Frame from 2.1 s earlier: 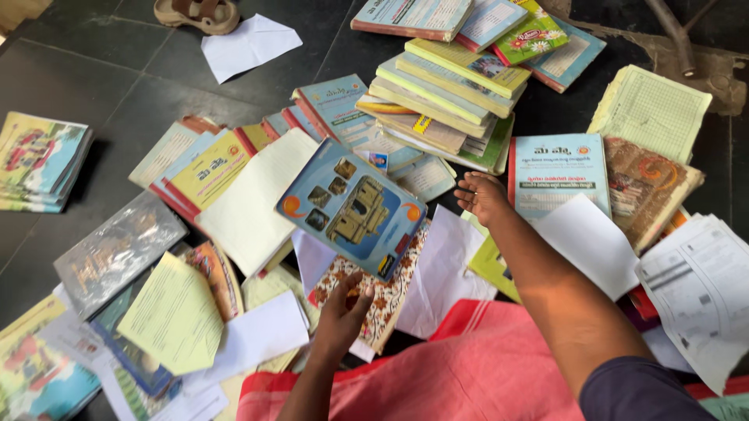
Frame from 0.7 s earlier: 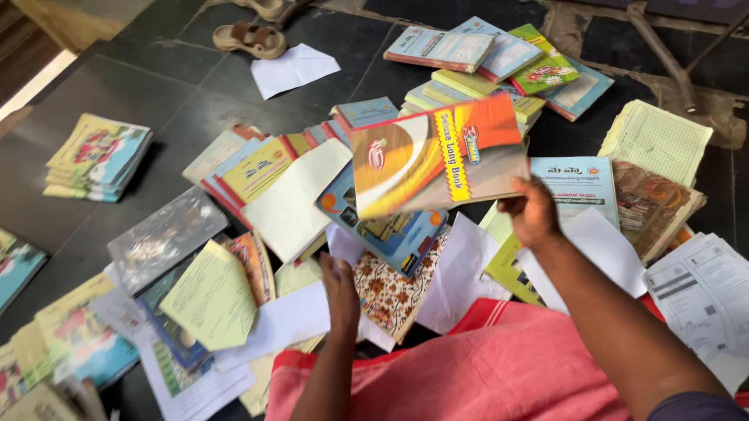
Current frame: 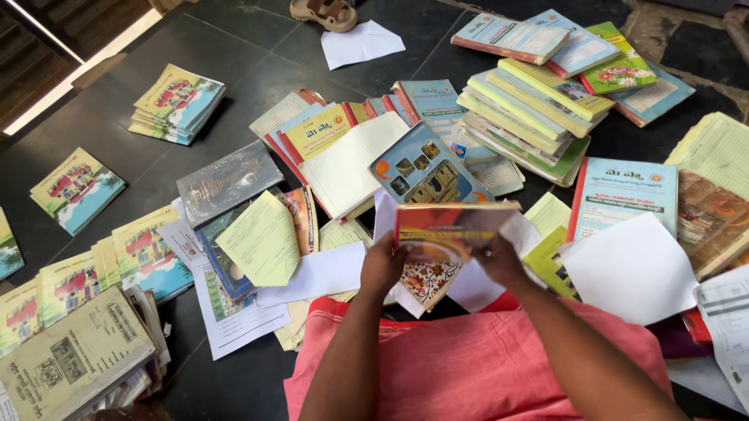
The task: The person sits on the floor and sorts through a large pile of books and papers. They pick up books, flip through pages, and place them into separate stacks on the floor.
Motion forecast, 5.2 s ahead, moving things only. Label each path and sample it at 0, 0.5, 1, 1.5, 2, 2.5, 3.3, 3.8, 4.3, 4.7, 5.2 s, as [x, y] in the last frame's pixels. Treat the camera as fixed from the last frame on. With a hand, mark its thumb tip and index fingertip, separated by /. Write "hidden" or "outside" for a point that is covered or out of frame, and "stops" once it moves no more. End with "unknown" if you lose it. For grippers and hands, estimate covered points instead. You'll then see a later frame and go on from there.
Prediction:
orange Deluxe Long Book notebook: [451, 232] [444, 241] [429, 173] [148, 352] outside outside hidden hidden hidden hidden hidden
thick light blue register with red spine: [532, 103] [532, 103] [532, 103] [532, 103] [532, 103] [532, 103] [532, 103] [532, 103] [545, 91] [545, 94] [526, 147]
left hand: [409, 244]/[403, 236] [398, 253]/[396, 242] [371, 241]/[365, 228] outside/[128, 399] outside outside [374, 296]/[354, 264] [428, 260]/[415, 240] [432, 263]/[421, 243] [433, 252]/[424, 237] [427, 257]/[403, 227]
right hand: [471, 244]/[477, 236] [461, 249]/[466, 241] [455, 231]/[469, 218] [247, 367]/[226, 324] outside outside [403, 235]/[401, 226] [552, 174]/[556, 174] [604, 125]/[587, 133] [568, 136]/[567, 142] [585, 168]/[586, 149]

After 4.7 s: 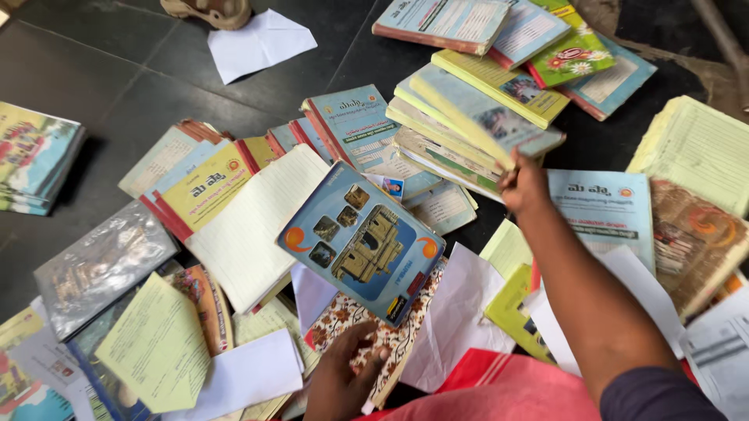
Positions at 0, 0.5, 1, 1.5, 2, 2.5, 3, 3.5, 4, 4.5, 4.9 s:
thick light blue register with red spine: [486, 115] [471, 405] outside [398, 409] outside outside [391, 387] outside outside outside outside
left hand: [385, 352]/[373, 326] [378, 364]/[344, 325] [358, 398]/[350, 368] [364, 385]/[345, 362] [320, 377]/[324, 360] [347, 383]/[325, 351] [355, 374]/[331, 355] [325, 379]/[313, 354] outside outside outside
right hand: [517, 150]/[517, 156] [551, 266]/[548, 233] outside/[431, 343] [417, 346]/[424, 318] [445, 368]/[441, 326] [439, 349]/[434, 318] [420, 339]/[427, 315] [416, 360]/[414, 335] outside outside outside

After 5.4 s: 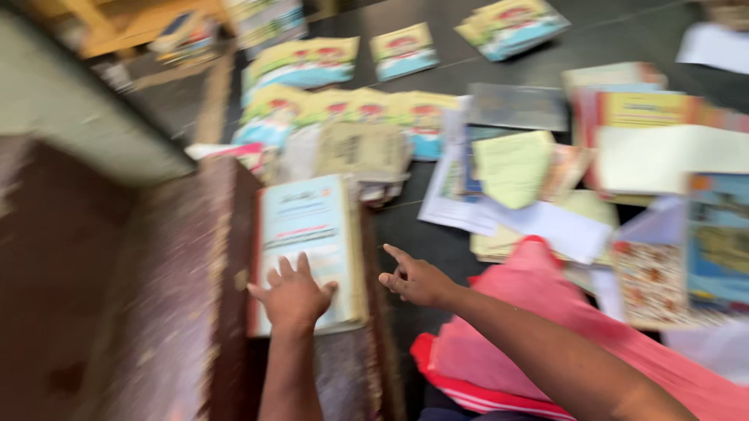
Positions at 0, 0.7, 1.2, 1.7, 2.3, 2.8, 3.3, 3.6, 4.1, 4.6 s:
light blue register with red spine: outside outside outside outside outside outside outside outside outside [729, 288]
left hand: [343, 282]/[304, 248] [748, 305]/[743, 273] [741, 299]/[731, 285] outside/[747, 285] outside/[737, 282] outside outside/[733, 267] [742, 273]/[723, 244] [721, 255]/[712, 235] [657, 287]/[647, 267]
right hand: [383, 279]/[391, 245] outside outside outside outside outside outside outside outside [738, 332]/outside

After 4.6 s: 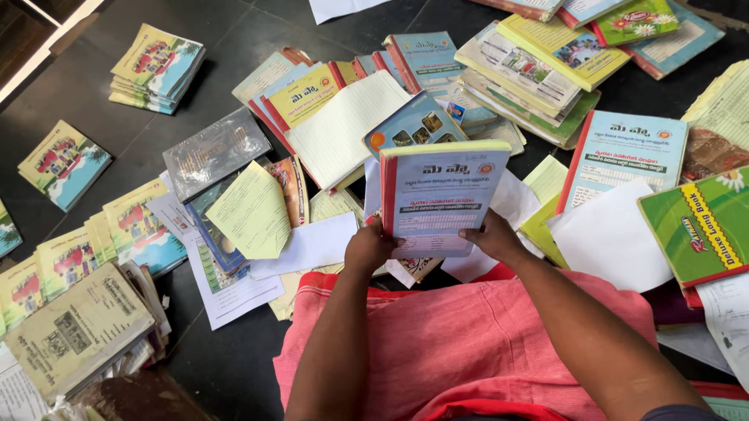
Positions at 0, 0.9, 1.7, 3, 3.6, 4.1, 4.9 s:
light blue register with red spine: [441, 200] [457, 141] [191, 337] [228, 365] [210, 330] stops
blue notebook with monument picture: [415, 126] [415, 126] [415, 126] [415, 126] [416, 161] [432, 163] [505, 181]
floral patterned book: [419, 267] [419, 267] [419, 267] [419, 267] [419, 267] [411, 228] [484, 233]
left hand: [401, 243]/[388, 230] [378, 228]/[361, 200] [186, 396]/[162, 397] [231, 393]/[197, 400] [387, 231]/[370, 205] [368, 183]/[348, 185] [365, 161]/[370, 167]
right hand: [461, 232]/[467, 215] [457, 227]/[466, 193] [255, 348]/[261, 320] [355, 270]/[351, 259] [463, 167]/[465, 158] [455, 154]/[466, 154] [530, 167]/[532, 171]

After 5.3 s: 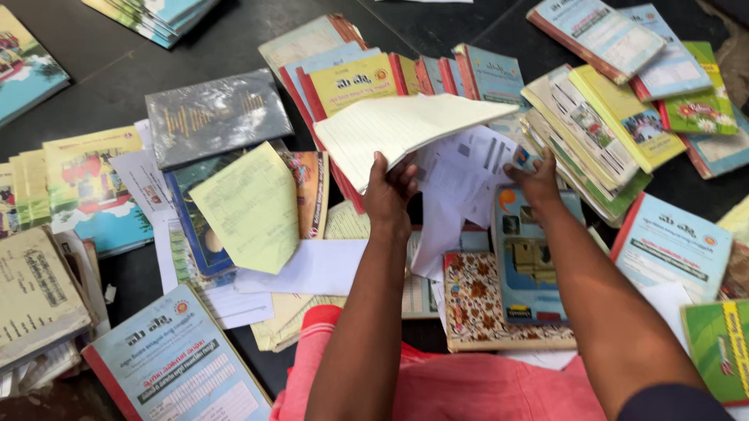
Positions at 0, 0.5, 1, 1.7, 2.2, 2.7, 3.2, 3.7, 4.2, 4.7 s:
blue notebook with monument picture: [538, 257] [538, 257] [538, 257] [541, 252] [534, 250] [539, 253] [591, 230] [559, 288] [524, 265] [517, 274]
open white ruled notebook: [404, 134] [376, 110] [305, 106] [404, 143] stops
white printed sheet: [466, 173] [462, 157] [468, 133] [442, 192] stops
left hand: [377, 156]/[394, 154] [347, 145]/[366, 131] [292, 164]/[318, 136] [361, 188]/[386, 198] [461, 269]/[474, 271] [476, 265]/[469, 264] [512, 294]/[481, 242] [492, 305]/[511, 278] [482, 282]/[466, 263] [458, 289]/[446, 272]
right hand: [509, 168]/[543, 146] [527, 137]/[529, 135] [452, 217]/[435, 196] [549, 262]/[572, 243] [564, 257]/[592, 245] [570, 264]/[589, 254] [641, 272]/[640, 255] [543, 320]/[580, 303] [531, 286]/[533, 266] [516, 293]/[519, 275]

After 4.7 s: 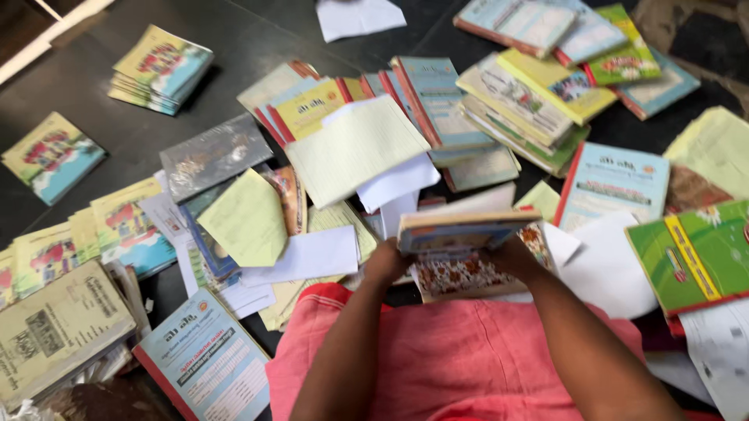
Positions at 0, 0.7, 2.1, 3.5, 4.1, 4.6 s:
blue notebook with monument picture: [462, 232] [298, 176] [209, 372] [197, 370] stops
bundle of pale yellow ledger pages: hidden hidden hidden [622, 240] [592, 217] [445, 251]
left hand: [417, 256]/[406, 245] [238, 274]/[214, 255] [216, 406]/[174, 418] [387, 259]/[367, 235] [410, 251]/[401, 230] [384, 234]/[387, 226]
right hand: [477, 253]/[477, 238] [341, 250]/[351, 202] [393, 251]/[390, 232] [651, 256]/[675, 250] [633, 241]/[627, 237] [506, 227]/[481, 218]

